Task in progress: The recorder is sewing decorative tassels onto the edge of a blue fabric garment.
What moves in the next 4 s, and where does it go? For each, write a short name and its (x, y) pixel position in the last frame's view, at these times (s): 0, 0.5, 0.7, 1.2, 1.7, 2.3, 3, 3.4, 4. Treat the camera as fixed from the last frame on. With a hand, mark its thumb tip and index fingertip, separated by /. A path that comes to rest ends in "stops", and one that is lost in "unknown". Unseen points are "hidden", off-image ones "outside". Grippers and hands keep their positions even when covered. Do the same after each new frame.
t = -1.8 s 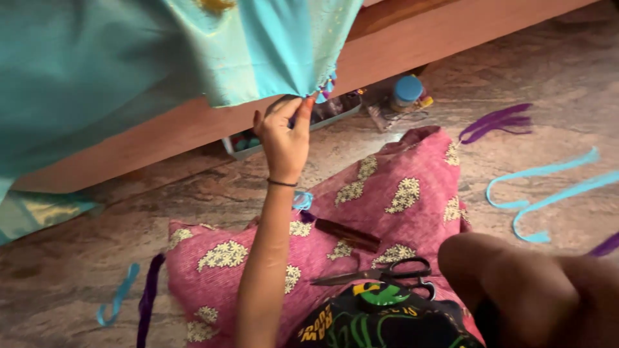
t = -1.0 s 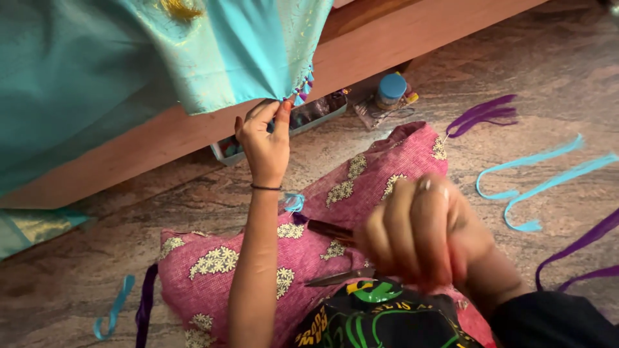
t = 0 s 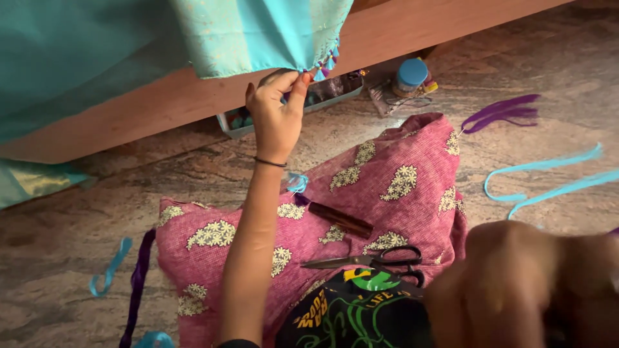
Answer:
turquoise fabric garment with gold border: (169, 39) (160, 55) (161, 54) (155, 55) (145, 53) (153, 54) (146, 53) (151, 53) (151, 52)
left hand: (307, 75)/(306, 80) (301, 81)/(309, 85) (302, 78)/(310, 82) (298, 80)/(301, 82) (293, 84)/(287, 83) (299, 84)/(307, 82) (293, 84)/(288, 80) (293, 86)/(298, 82) (291, 87)/(284, 81)
right hand: outside/(495, 340) (317, 80)/(317, 74) (320, 80)/(314, 74) (316, 43)/(311, 40) (275, 64)/(279, 59) (315, 81)/(304, 72) (275, 78)/(278, 67) (301, 87)/(297, 77) (269, 72)/(264, 71)

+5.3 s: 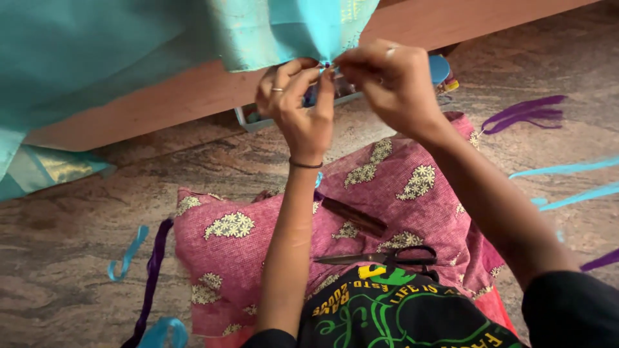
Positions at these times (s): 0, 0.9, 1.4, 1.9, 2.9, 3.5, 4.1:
blue and purple thread bundle with needles: (311, 95) (314, 94) (334, 88) hidden hidden (342, 90) (348, 86)
thin gold thread: hidden (318, 79) (338, 68) (275, 73) hidden hidden hidden
left hand: (328, 73)/(324, 77) (333, 76)/(325, 78) (327, 69)/(323, 65) (337, 75)/(328, 74) (342, 68)/(343, 71) (335, 68)/(330, 71) (337, 66)/(335, 65)
right hand: (346, 79)/(339, 70) (339, 67)/(336, 69) (353, 63)/(350, 67) (351, 72)/(358, 64) (354, 81)/(356, 77) (350, 68)/(360, 51) (360, 73)/(361, 61)

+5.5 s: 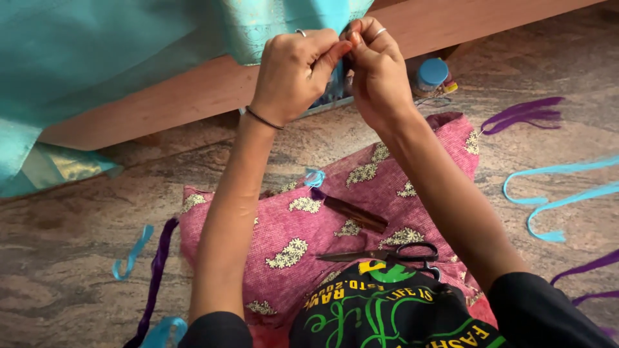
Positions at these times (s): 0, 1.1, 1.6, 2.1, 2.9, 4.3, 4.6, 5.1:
turquoise fabric garment with gold border: (196, 37) (196, 10) (201, 21) (210, 24) (210, 17) (211, 27) (209, 36) (206, 36)
black-handled scissors: (384, 254) (384, 254) (390, 257) (411, 220) (404, 127) (443, 90) (440, 75) (421, 72)
blue and purple thread bundle with needles: (336, 85) (338, 78) (331, 71) (334, 71) (328, 72) (331, 78) (326, 89) (326, 96)
left hand: (350, 43)/(331, 54) (329, 70)/(330, 72) (316, 63)/(318, 70) (313, 66)/(315, 67) (317, 67)/(318, 73) (329, 51)/(337, 60) (325, 61)/(333, 58) (321, 72)/(335, 66)
right hand: (354, 33)/(354, 33) (377, 188)/(375, 186) (411, 273)/(409, 261) (440, 249)/(440, 241) (436, 166)/(428, 166) (461, 133)/(474, 122) (465, 122)/(474, 95) (447, 128)/(468, 93)

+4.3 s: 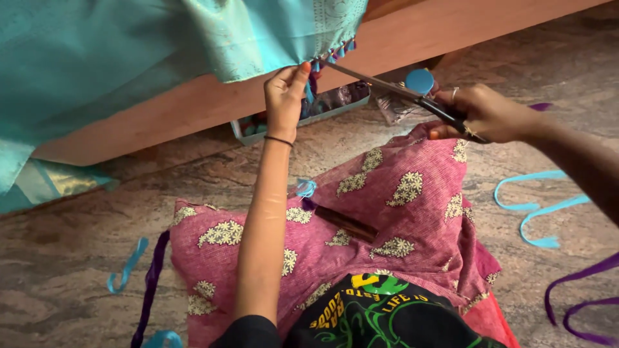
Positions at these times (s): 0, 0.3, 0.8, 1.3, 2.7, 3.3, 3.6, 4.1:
turquoise fabric garment with gold border: (189, 46) (185, 55) (182, 54) (185, 51) (165, 62) stops
black-handled scissors: (411, 97) (404, 82) (388, 80) (379, 84) (402, 157) (367, 241) stops
blue and purple thread bundle with needles: (310, 89) (305, 100) (305, 106) (306, 108) (289, 117) (292, 120) (293, 126) (310, 179)
left hand: (306, 65)/(315, 72) (302, 74)/(310, 71) (299, 84)/(312, 78) (303, 85)/(314, 86) (284, 97)/(295, 97) (285, 101)/(295, 100) (286, 109)/(294, 110) (277, 95)/(274, 98)
right hand: (435, 137)/(448, 125) (434, 126)/(442, 100) (418, 132)/(437, 98) (407, 130)/(419, 96) (439, 180)/(411, 167) (335, 171)/(334, 145) (309, 146)/(312, 158) (332, 195)/(332, 207)

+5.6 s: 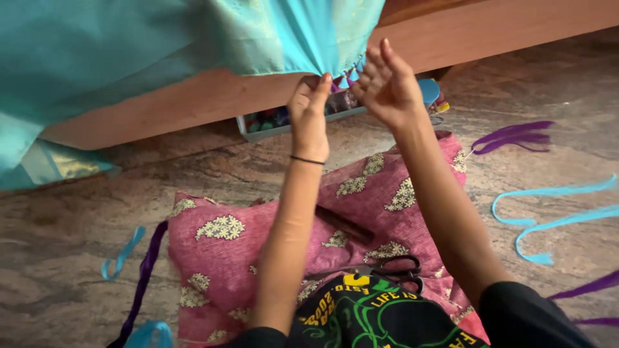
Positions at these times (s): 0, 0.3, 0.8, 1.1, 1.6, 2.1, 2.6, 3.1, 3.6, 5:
turquoise fabric garment with gold border: (198, 41) (187, 31) (198, 23) (202, 24) (200, 23) (200, 22) (197, 22) (179, 24) (178, 27) (187, 33)
left hand: (326, 78)/(328, 83) (327, 78)/(328, 84) (318, 69)/(334, 68) (337, 72)/(341, 73) (351, 78)/(355, 76) (340, 74)/(347, 69) (306, 70)/(308, 67) (305, 46)/(295, 47) (301, 47)/(290, 49) (305, 51)/(292, 56)
right hand: (386, 43)/(369, 52) (399, 44)/(398, 46) (409, 42)/(409, 46) (408, 44)/(409, 47) (410, 43)/(410, 46) (406, 50)/(410, 47) (411, 45)/(407, 35) (399, 28)/(400, 32) (401, 30)/(393, 34) (397, 33)/(395, 39)

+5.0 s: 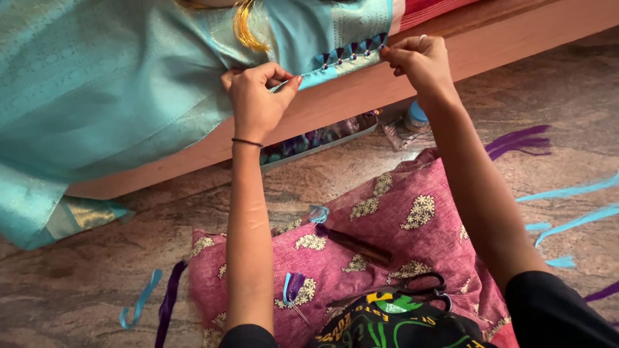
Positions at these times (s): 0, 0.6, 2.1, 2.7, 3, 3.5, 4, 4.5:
turquoise fabric garment with gold border: (195, 77) (197, 77) (198, 78) (199, 80) (201, 77) (196, 78) (206, 79) (208, 75)
left hand: (302, 77)/(291, 83) (302, 77)/(291, 84) (321, 107)/(317, 98) (345, 104)/(355, 105) (329, 104)/(337, 102) (307, 97)/(341, 90) (349, 103)/(350, 99) (313, 98)/(340, 86)
right hand: (386, 49)/(385, 55) (389, 52)/(385, 56) (397, 65)/(398, 62) (399, 66)/(401, 60) (403, 69)/(404, 63) (394, 87)/(394, 81) (378, 87)/(372, 86) (406, 66)/(399, 67)

